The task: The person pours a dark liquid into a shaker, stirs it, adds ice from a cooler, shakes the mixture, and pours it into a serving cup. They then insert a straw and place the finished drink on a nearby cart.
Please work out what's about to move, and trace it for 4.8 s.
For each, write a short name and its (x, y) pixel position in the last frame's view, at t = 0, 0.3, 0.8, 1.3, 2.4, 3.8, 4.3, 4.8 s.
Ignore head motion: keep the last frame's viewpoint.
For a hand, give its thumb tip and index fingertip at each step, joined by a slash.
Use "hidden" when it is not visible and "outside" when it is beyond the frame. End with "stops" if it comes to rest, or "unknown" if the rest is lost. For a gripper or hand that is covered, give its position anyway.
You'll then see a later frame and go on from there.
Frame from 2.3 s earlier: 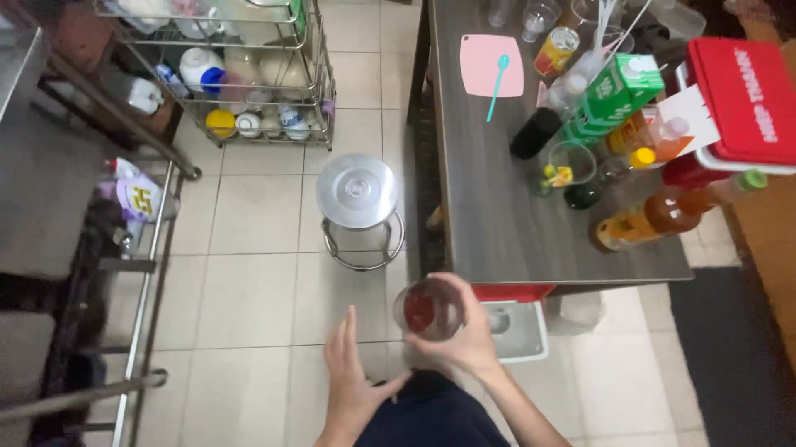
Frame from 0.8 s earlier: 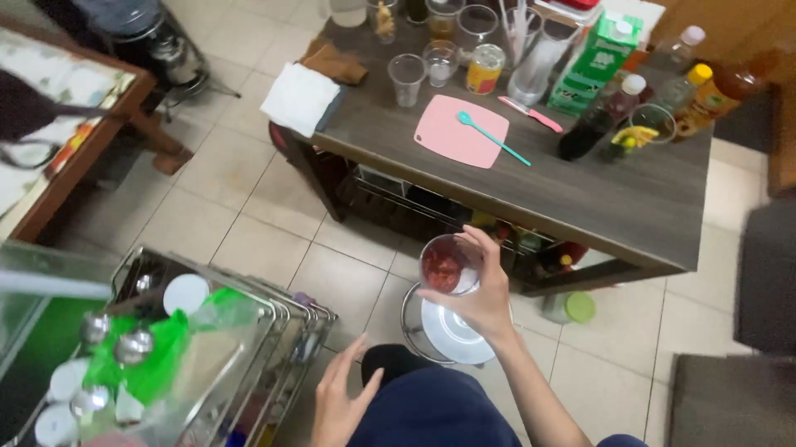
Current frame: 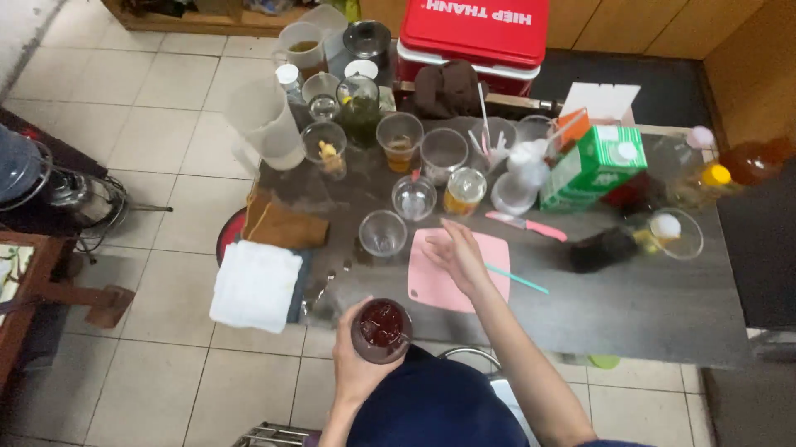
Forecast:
clear plastic shaker body: (381, 329) (387, 299) (386, 288) (388, 278) (382, 293) (388, 291) stops
clear domed shaker strainer lid: (414, 196) (414, 196) (453, 248) (426, 256) (390, 277) (391, 279) (395, 271) (386, 282)
small clear shaker cap: hidden hidden (458, 246) (444, 236) (393, 270) (418, 284) (426, 273) (412, 284)
left hand: (408, 354)/(368, 305) (405, 323)/(373, 271) (404, 311)/(379, 261) (405, 321)/(363, 261) (414, 313)/(369, 261) (418, 311)/(379, 260) (416, 314)/(378, 256) (415, 323)/(380, 263)
right hand: (445, 225)/(444, 225) (426, 209)/(427, 203) (455, 264)/(471, 239) (426, 273)/(447, 242) (377, 293)/(407, 249) (379, 314)/(390, 251) (391, 307)/(384, 246) (387, 315)/(369, 257)

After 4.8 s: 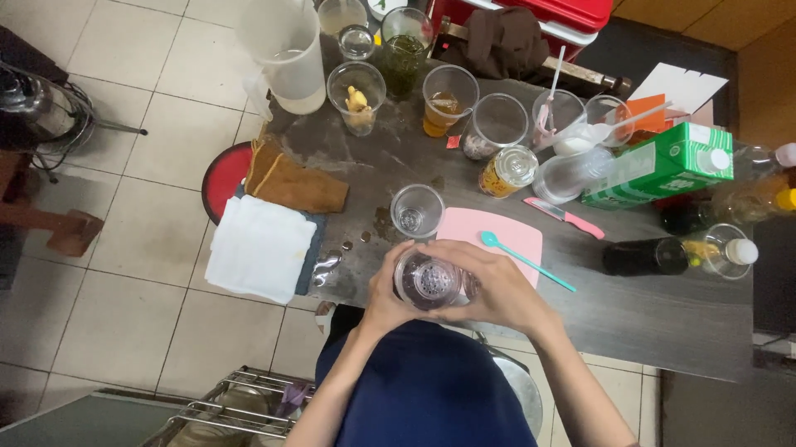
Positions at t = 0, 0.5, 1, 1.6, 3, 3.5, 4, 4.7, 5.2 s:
clear plastic shaker body: (419, 283) (421, 284) (422, 283) (415, 281) (430, 131) (450, 108) (467, 99) (475, 101) (466, 89)
clear domed shaker strainer lid: (429, 278) (432, 279) (430, 278) (427, 276) (417, 222) (476, 168) (470, 173) (477, 149) (479, 117)
small clear shaker cap: (465, 288) (469, 286) (511, 261) (440, 276) (406, 280) (475, 193) (473, 203) (476, 167) (486, 114)
left hand: (442, 316)/(410, 244) (443, 316)/(412, 244) (443, 313)/(414, 241) (440, 313)/(416, 248) (412, 112)/(442, 127) (427, 63)/(466, 75) (442, 59)/(475, 79) (466, 48)/(491, 63) (456, 67)/(464, 78)
right hand: (429, 319)/(416, 250) (429, 322)/(420, 249) (515, 268)/(514, 244) (424, 294)/(418, 280) (450, 183)/(450, 138) (520, 183)/(492, 83) (523, 162)/(489, 118) (503, 122)/(468, 107) (513, 121)/(521, 67)

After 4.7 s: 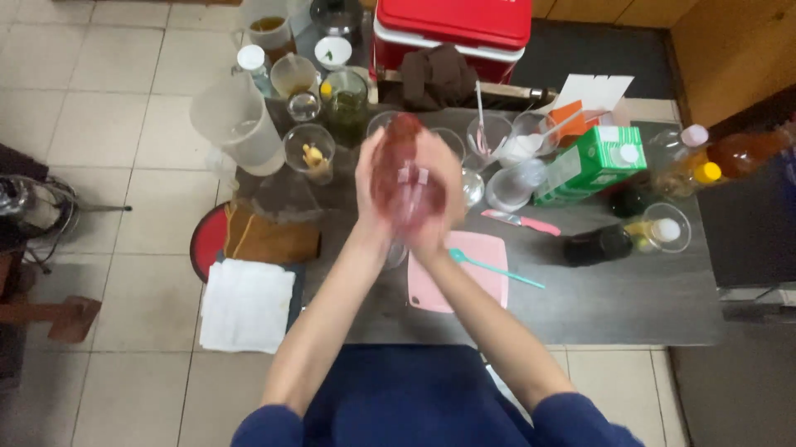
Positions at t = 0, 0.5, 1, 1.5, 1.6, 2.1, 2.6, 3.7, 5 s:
clear plastic shaker body: (400, 161) (388, 156) (389, 174) (400, 193) (379, 173) (388, 193) (392, 158) (397, 170) (401, 181)
clear domed shaker strainer lid: (412, 199) (405, 176) (396, 248) (384, 268) (378, 239) (377, 262) (393, 194) (405, 205) (399, 244)
small clear shaker cap: (414, 214) (410, 172) (398, 279) (380, 299) (378, 270) (374, 291) (393, 210) (409, 214) (398, 275)
left hand: (381, 125)/(401, 136) (377, 140)/(386, 146) (367, 150)/(417, 149) (364, 145)/(405, 148) (358, 152)/(401, 158) (367, 140)/(397, 138) (375, 131)/(402, 135) (383, 140)/(404, 151) (376, 160)/(430, 162)
right hand: (433, 169)/(398, 165) (430, 176)/(430, 130) (423, 185)/(410, 154) (376, 151)/(419, 163) (379, 190)/(410, 159) (368, 179)/(392, 147) (405, 213)/(420, 148) (409, 239)/(424, 165) (435, 234)/(435, 175)

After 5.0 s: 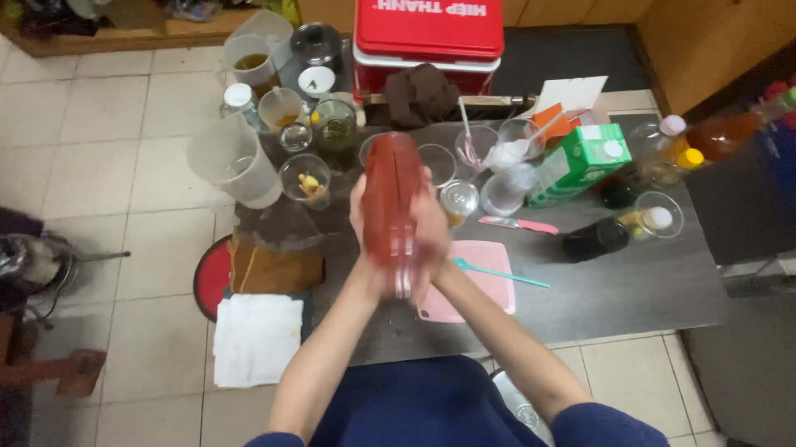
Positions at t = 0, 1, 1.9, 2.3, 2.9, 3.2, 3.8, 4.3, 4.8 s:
clear plastic shaker body: (392, 192) (405, 215) (485, 161) (429, 236) (455, 244) (455, 234) (443, 209) (424, 215) (394, 251)
clear domed shaker strainer lid: (397, 255) (438, 166) (551, 148) (483, 193) (503, 203) (505, 199) (504, 184) (487, 189) (403, 252)
small clear shaker cap: (399, 284) (456, 139) (591, 142) (512, 174) (521, 182) (524, 178) (540, 170) (520, 174) (413, 258)
left hand: (364, 175)/(417, 170) (377, 203)/(385, 212) (332, 222)/(370, 216) (355, 233)/(374, 226) (329, 232)/(385, 215) (292, 252)/(258, 259) (285, 261)/(254, 260) (355, 243)/(352, 222) (367, 220)/(377, 225)
right hand: (431, 241)/(424, 183) (401, 214)/(482, 117) (529, 144)/(591, 158) (486, 186)/(507, 175) (512, 195)/(495, 189) (506, 194)/(531, 183) (485, 176)/(533, 178) (464, 188)/(527, 192) (374, 307)/(455, 222)

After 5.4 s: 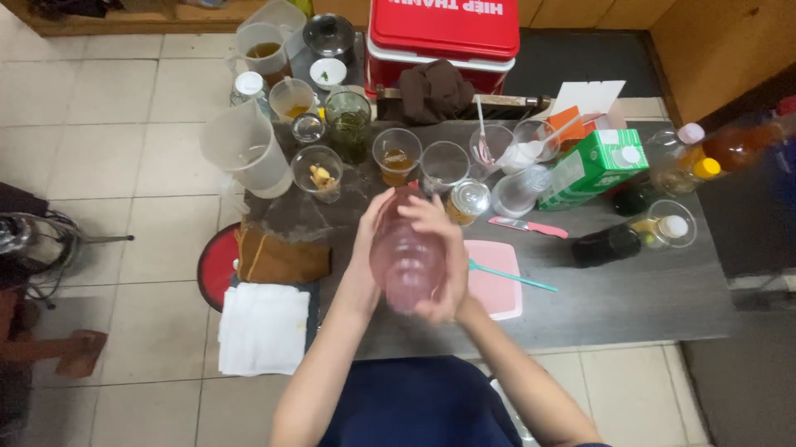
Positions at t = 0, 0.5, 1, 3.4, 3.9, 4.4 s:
clear plastic shaker body: (405, 233) (409, 232) (422, 211) (419, 229) (427, 229) (415, 191)
clear domed shaker strainer lid: (409, 266) (399, 299) (421, 266) (413, 300) (407, 304) (422, 222)
small clear shaker cap: (409, 289) (396, 330) (416, 294) (411, 334) (398, 334) (424, 239)
left hand: (389, 190)/(401, 192) (412, 179)/(425, 174) (416, 168)/(439, 179) (395, 159)/(425, 166) (420, 168)/(444, 173) (395, 164)/(422, 167)
right hand: (414, 325)/(416, 232) (417, 274)/(401, 254) (463, 223)/(441, 200) (450, 202)/(442, 191) (495, 247)/(466, 193) (435, 240)/(439, 192)

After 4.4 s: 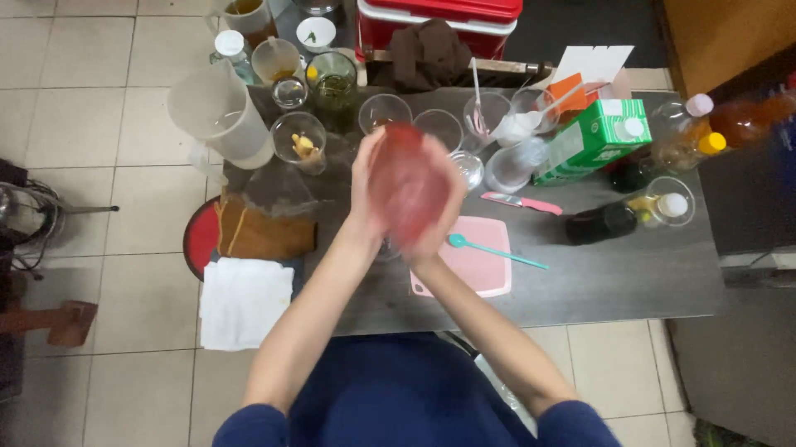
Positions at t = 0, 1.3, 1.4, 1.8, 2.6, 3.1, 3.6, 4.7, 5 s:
clear plastic shaker body: (403, 168) (370, 171) (369, 176) (370, 184) (405, 178) (459, 208) (417, 233) (349, 288) (354, 289)
clear domed shaker strainer lid: (410, 201) (373, 158) (371, 162) (373, 172) (455, 160) (528, 169) (477, 199) (354, 288) (354, 284)
small clear shaker cap: (413, 220) (375, 145) (371, 152) (375, 163) (483, 149) (562, 148) (508, 174) (356, 291) (356, 288)
left hand: (382, 138)/(411, 142) (286, 250)/(302, 245) (285, 259)/(300, 255) (290, 267)/(303, 265) (300, 262)/(308, 260) (322, 251)/(331, 245) (325, 269)/(337, 266) (373, 300)/(335, 267) (378, 303)/(340, 263)
right hand: (424, 221)/(429, 169) (354, 196)/(384, 130) (353, 200)/(379, 133) (359, 210)/(374, 139) (421, 203)/(462, 147) (488, 216)/(520, 155) (438, 256)/(475, 200) (330, 306)/(354, 264) (332, 305)/(353, 281)

